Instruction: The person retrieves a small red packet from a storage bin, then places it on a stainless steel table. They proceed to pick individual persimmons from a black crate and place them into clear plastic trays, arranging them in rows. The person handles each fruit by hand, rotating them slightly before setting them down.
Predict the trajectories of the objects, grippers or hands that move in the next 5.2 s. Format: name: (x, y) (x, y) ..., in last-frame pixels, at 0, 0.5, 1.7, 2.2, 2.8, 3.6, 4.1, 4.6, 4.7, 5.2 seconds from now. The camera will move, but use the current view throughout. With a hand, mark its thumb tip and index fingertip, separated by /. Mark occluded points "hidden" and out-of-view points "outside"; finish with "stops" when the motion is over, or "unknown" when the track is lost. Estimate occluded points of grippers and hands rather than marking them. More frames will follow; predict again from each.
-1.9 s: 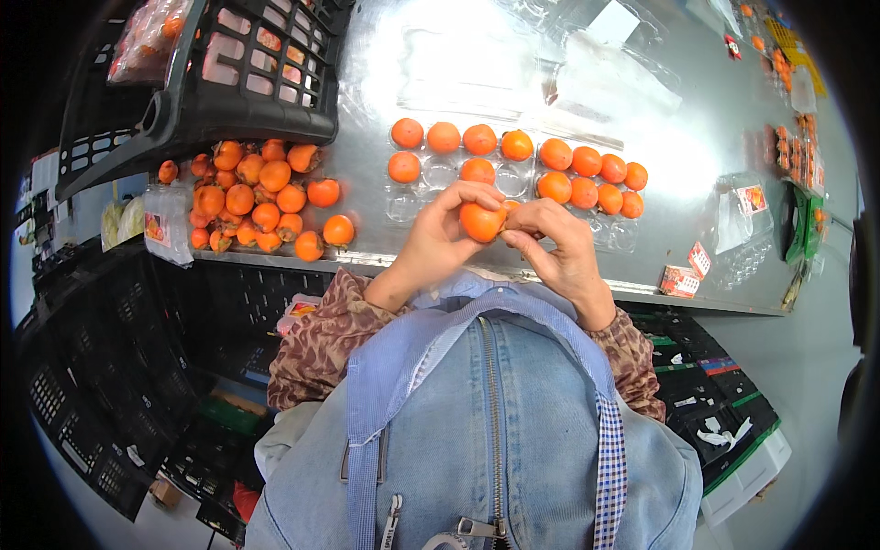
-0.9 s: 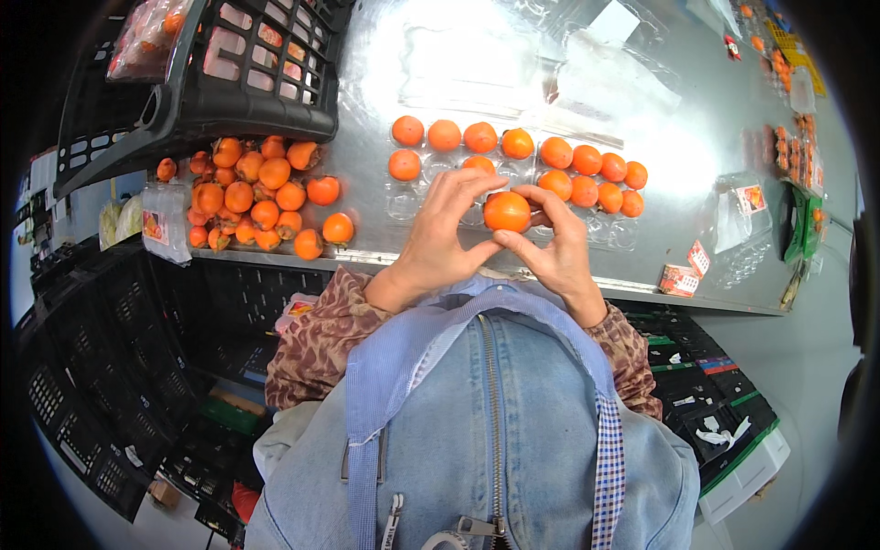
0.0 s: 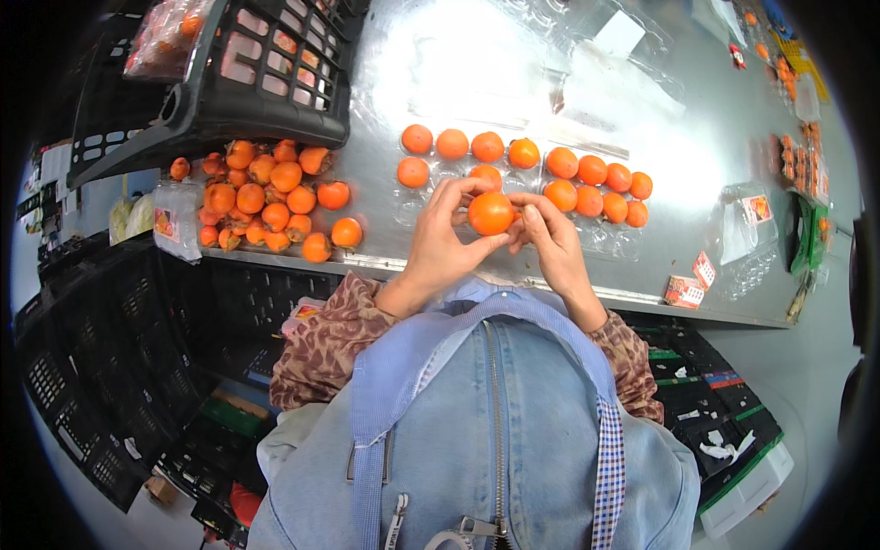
orange persimmon: (491, 213) (446, 216) (441, 206) (382, 202) (448, 182) (406, 193) (428, 208) (476, 218) (483, 217) (463, 220)
left hand: (504, 237)/(492, 189) (483, 223)/(451, 195) (467, 221)/(444, 183) (410, 211)/(387, 177) (452, 202)/(448, 164) (413, 214)/(399, 174) (434, 225)/(423, 190) (429, 223)/(430, 175) (415, 207)/(414, 161) (411, 189)/(398, 151)
right hand: (527, 209)/(507, 199) (527, 225)/(515, 216) (506, 239)/(503, 226) (506, 240)/(503, 228) (505, 243)/(502, 231) (505, 240)/(504, 228) (490, 239)/(494, 216) (472, 237)/(478, 199) (479, 235)/(481, 197) (469, 235)/(461, 198)

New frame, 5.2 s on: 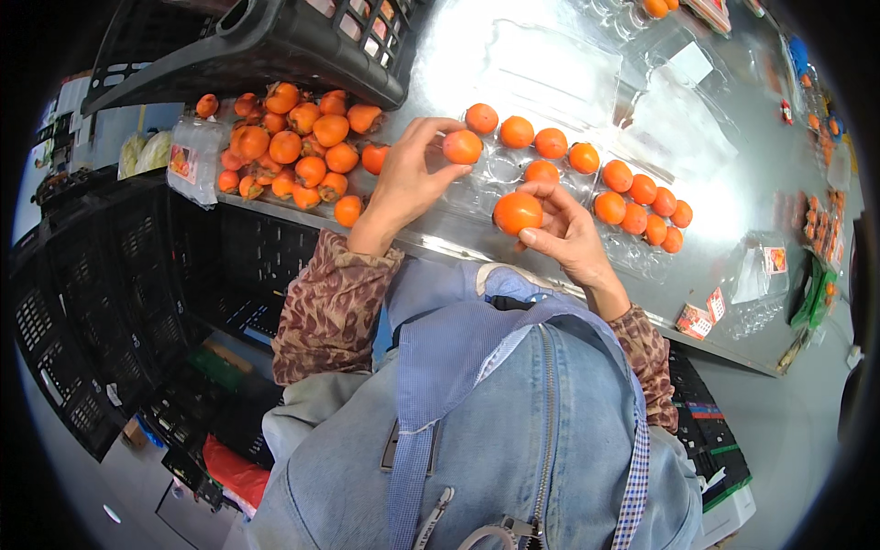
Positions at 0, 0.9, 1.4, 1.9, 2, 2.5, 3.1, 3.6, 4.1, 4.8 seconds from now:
orange persimmon: (518, 213) (471, 156) stops
pinkish-orange persimmon: (462, 147) (432, 180) (437, 181) (449, 189) (464, 197) (476, 202) (465, 200) (463, 205) (457, 190) (458, 188)
left hand: (463, 168)/(459, 126) (446, 194)/(425, 162) (451, 198)/(430, 161) (461, 213)/(449, 172) (472, 219)/(463, 176) (485, 226)/(473, 177) (434, 187)/(470, 198) (477, 226)/(457, 185) (462, 206)/(451, 174) (459, 211)/(451, 172)
right hand: (523, 230)/(518, 189) (474, 170)/(477, 139) (472, 168)/(479, 144) (473, 183)/(479, 148) (461, 205)/(472, 174) (529, 187)/(500, 185) (572, 210)/(543, 210) (547, 225)/(538, 216) (549, 227)/(543, 216) (634, 228)/(647, 212)

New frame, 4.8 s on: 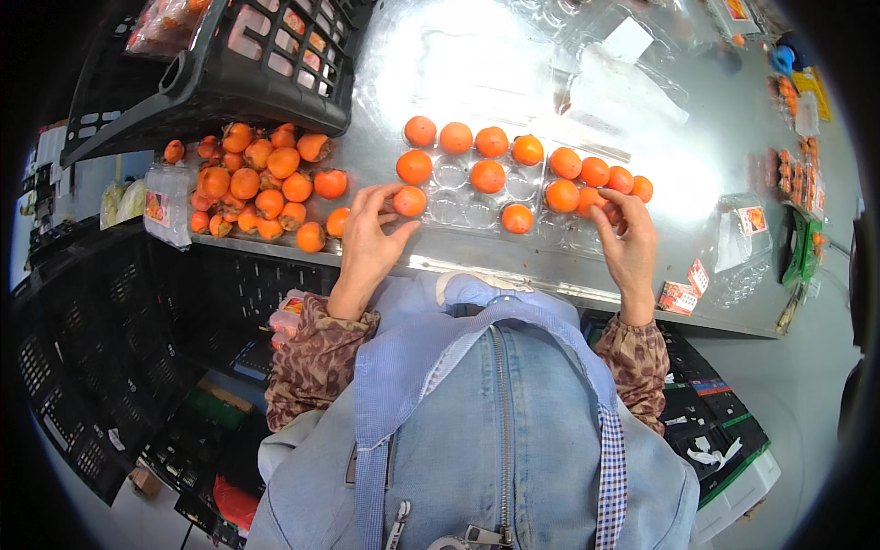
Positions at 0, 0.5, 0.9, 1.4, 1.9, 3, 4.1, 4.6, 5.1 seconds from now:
orange persimmon: (615, 210) (615, 210) (615, 210) (618, 211) (560, 241) (517, 209) stops
left hand: (414, 223)/(402, 186) (400, 214)/(388, 180) (412, 206)/(409, 179) (416, 215)/(415, 192) (551, 259)/(556, 210) (493, 200)/(519, 188) (511, 240)/(508, 179) (512, 239)/(513, 188) (502, 217)/(502, 202)
right hand: (592, 212)/(603, 193) (605, 222)/(625, 192) (621, 234)/(642, 208) (615, 226)/(632, 200) (554, 256)/(581, 222) (578, 202)/(531, 201) (513, 237)/(522, 195) (542, 206)/(511, 203) (533, 201)/(506, 204)

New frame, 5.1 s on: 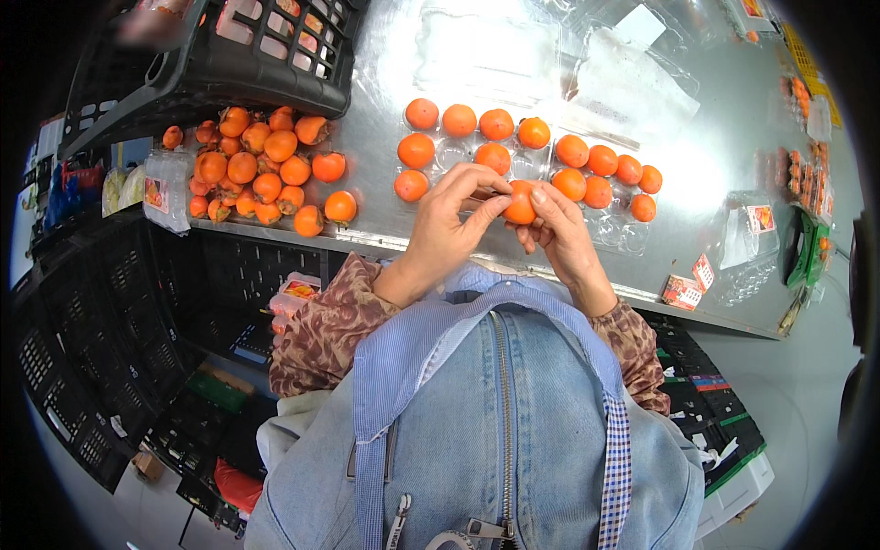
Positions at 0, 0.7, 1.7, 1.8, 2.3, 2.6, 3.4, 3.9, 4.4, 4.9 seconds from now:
orange persimmon: (521, 202) (514, 210) (503, 187) (495, 189) (505, 200) (507, 200) (485, 184) (494, 190) (552, 196) (652, 208)
left hand: (504, 203)/(505, 188) (511, 211)/(507, 185) (512, 214)/(494, 166) (500, 219)/(477, 167) (492, 220)/(491, 175) (497, 206)/(493, 175) (449, 167)/(493, 179) (477, 187)/(490, 180) (467, 186)/(464, 173) (449, 184)/(450, 178)
right hand: (537, 188)/(509, 189) (531, 190)/(500, 201) (514, 217)/(525, 168) (514, 226)/(523, 178) (500, 223)/(517, 178) (504, 216)/(520, 174) (531, 200)/(537, 174) (506, 218)/(524, 178) (579, 189)/(544, 181) (648, 216)/(657, 193)

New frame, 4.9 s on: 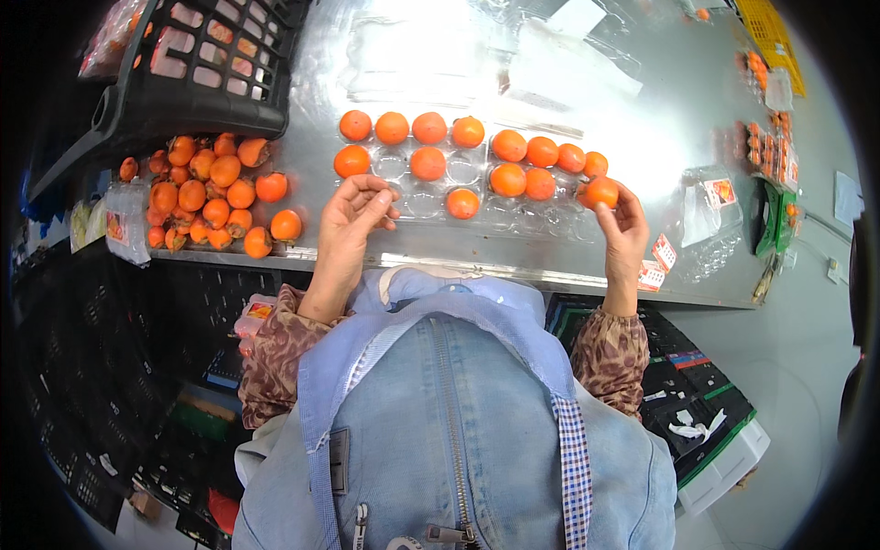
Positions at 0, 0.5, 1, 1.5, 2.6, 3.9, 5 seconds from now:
orange persimmon: (600, 194) (569, 190) (567, 188) (597, 216) (561, 222) (574, 220) (574, 220)
yellowish-orange persimmon: (589, 194) (589, 194) (589, 194) (589, 194) (589, 194) (570, 239) (552, 242)
left hand: (385, 193)/(386, 186) (379, 193)/(381, 187) (379, 193)/(381, 187) (378, 192)/(380, 188) (381, 197)/(383, 192) (568, 268)/(574, 237) (548, 261)/(567, 231)
right hand: (595, 203)/(604, 179) (566, 206)/(578, 179) (556, 206)/(566, 168) (594, 232)/(608, 202) (572, 232)/(581, 207) (577, 258)/(567, 218) (576, 220)/(538, 207)

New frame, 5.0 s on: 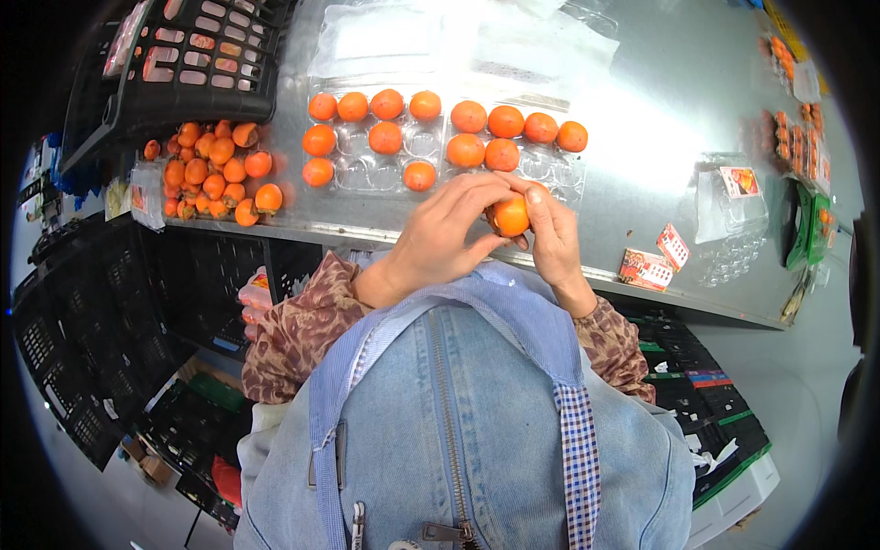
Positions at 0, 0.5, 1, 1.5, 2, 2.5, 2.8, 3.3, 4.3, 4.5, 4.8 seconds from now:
yellowish-orange persimmon: (510, 214) (477, 183) (474, 182) (482, 195) (478, 195) (470, 192) (433, 177) (215, 157) hidden hidden hidden
left hand: (501, 235)/(512, 197) (439, 163)/(489, 172) (443, 169)/(483, 170) (486, 225)/(459, 149) (476, 218)/(460, 151) (473, 217)/(457, 161) (440, 199)/(417, 154) (227, 157)/(200, 152) (245, 156)/(226, 147) (316, 155)/(301, 138) (373, 165)/(368, 144)
right hand: (534, 189)/(497, 179) (540, 180)/(500, 176) (532, 184)/(495, 183) (528, 186)/(494, 186) (521, 187)/(491, 188) (515, 188)/(486, 190) (515, 191)/(490, 193) (517, 184)/(493, 190) (552, 176)/(559, 156) (520, 174)/(526, 143) (505, 174)/(508, 135)

